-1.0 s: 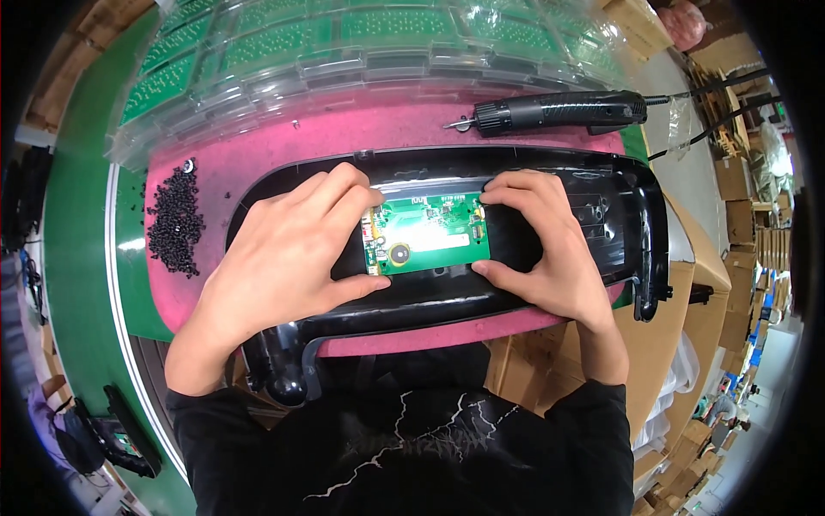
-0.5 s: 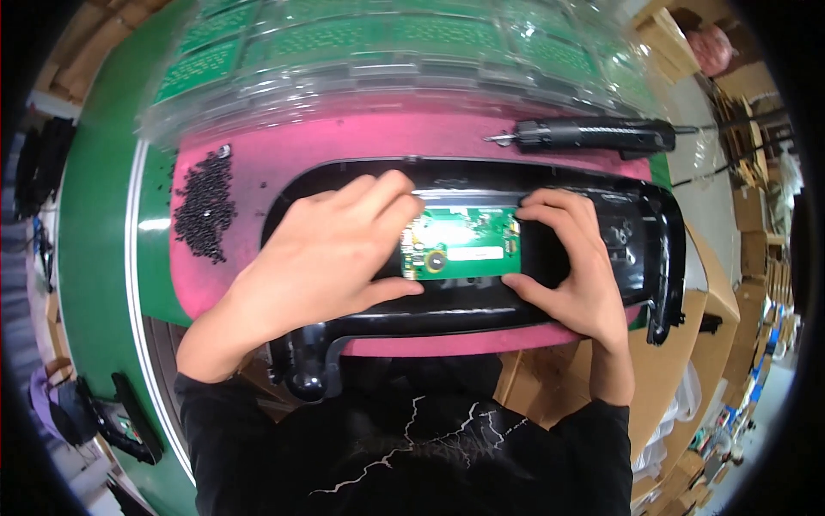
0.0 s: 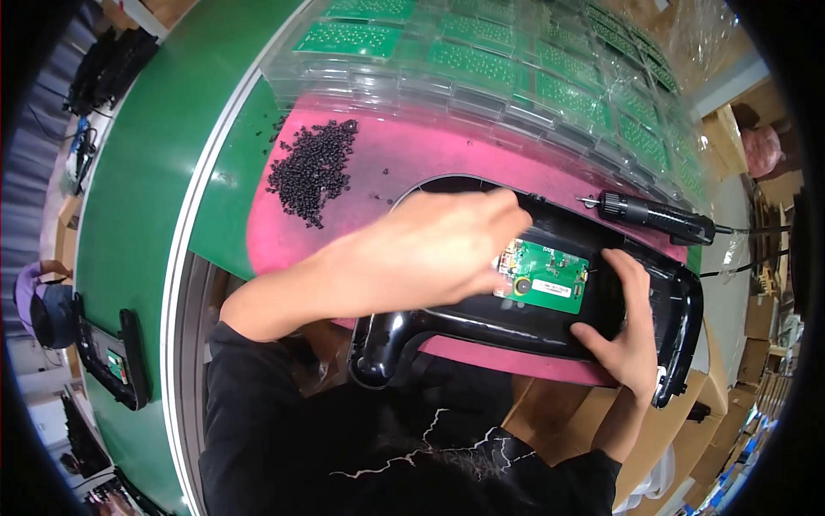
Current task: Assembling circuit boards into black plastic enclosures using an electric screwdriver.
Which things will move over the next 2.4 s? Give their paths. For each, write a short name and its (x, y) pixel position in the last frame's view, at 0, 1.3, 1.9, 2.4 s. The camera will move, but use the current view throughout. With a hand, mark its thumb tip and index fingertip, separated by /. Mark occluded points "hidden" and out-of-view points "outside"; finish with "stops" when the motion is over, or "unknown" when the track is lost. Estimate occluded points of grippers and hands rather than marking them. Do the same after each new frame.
black electric screwdriver: (652, 217) (677, 283) (660, 294) (686, 323)
left hand: (491, 276)/(512, 217) (513, 246)/(513, 228) (513, 239)/(529, 222) (516, 261)/(514, 248)
right hand: (591, 321)/(617, 258) (776, 335)/(771, 280) (759, 352)/(758, 291) (754, 380)/(763, 303)

